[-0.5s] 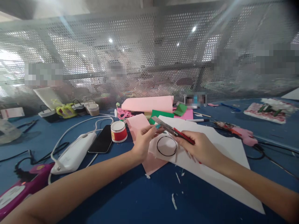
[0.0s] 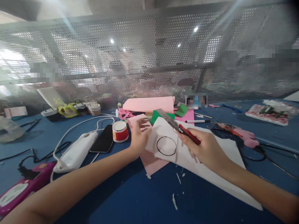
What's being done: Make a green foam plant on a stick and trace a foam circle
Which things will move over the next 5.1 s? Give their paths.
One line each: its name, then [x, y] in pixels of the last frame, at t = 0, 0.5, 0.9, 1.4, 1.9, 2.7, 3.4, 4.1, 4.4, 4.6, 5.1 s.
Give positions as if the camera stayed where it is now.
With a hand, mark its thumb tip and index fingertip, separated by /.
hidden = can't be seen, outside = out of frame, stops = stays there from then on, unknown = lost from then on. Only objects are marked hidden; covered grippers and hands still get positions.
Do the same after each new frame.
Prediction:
red utility knife: [181, 129] [182, 125] [184, 123] [185, 121] [182, 125] [187, 124] [182, 134] [183, 138] stops
small white foam square with traced circle: [166, 146] [169, 147] [165, 144] [162, 140] [164, 139] [166, 139] [163, 135] [167, 139] stops
large white foam sheet: [206, 167] [207, 164] [206, 163] [206, 159] stops
left hand: [153, 128]/[149, 119] [177, 174]/[171, 129] [170, 164]/[168, 126] [169, 158]/[165, 121] unknown
right hand: [177, 135]/[186, 145] [181, 131]/[188, 139] [182, 128]/[186, 132] [184, 127]/[186, 128] [183, 132]/[184, 128] [186, 130]/[188, 125] [184, 136]/[184, 135] [184, 138]/[183, 138] stops

